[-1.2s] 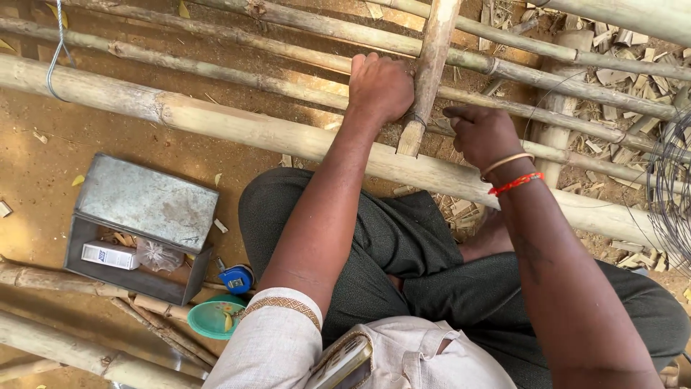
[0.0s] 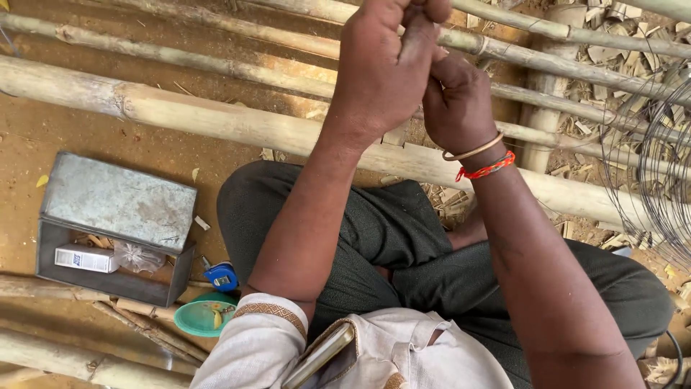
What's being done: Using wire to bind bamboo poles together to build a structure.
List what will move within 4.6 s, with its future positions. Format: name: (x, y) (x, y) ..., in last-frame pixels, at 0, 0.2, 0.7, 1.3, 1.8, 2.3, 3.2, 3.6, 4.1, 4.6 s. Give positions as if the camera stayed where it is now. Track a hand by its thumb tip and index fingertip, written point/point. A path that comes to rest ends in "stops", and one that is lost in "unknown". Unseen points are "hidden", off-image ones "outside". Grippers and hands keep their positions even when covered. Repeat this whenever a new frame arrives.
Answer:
thin dark binding wire strand: (429, 67) (416, 70) (411, 110) (408, 106) (410, 107) (410, 109) (406, 110) (407, 109) (406, 115) (404, 106)
left hand: (428, 9)/(439, 9) outside/(425, 0) (400, 55)/(401, 59) (402, 52)/(402, 65) (411, 49)/(408, 54) (410, 54)/(406, 64) (389, 60)/(382, 60) (388, 52)/(386, 47) (389, 44)/(389, 37) (373, 16)/(379, 18)
right hand: (422, 73)/(410, 51) (440, 69)/(446, 63) (428, 116)/(444, 108) (419, 106)/(436, 109) (436, 89)/(447, 97) (458, 79)/(463, 88) (420, 99)/(420, 90) (419, 95)/(418, 89) (449, 125)/(456, 124) (421, 107)/(433, 120)

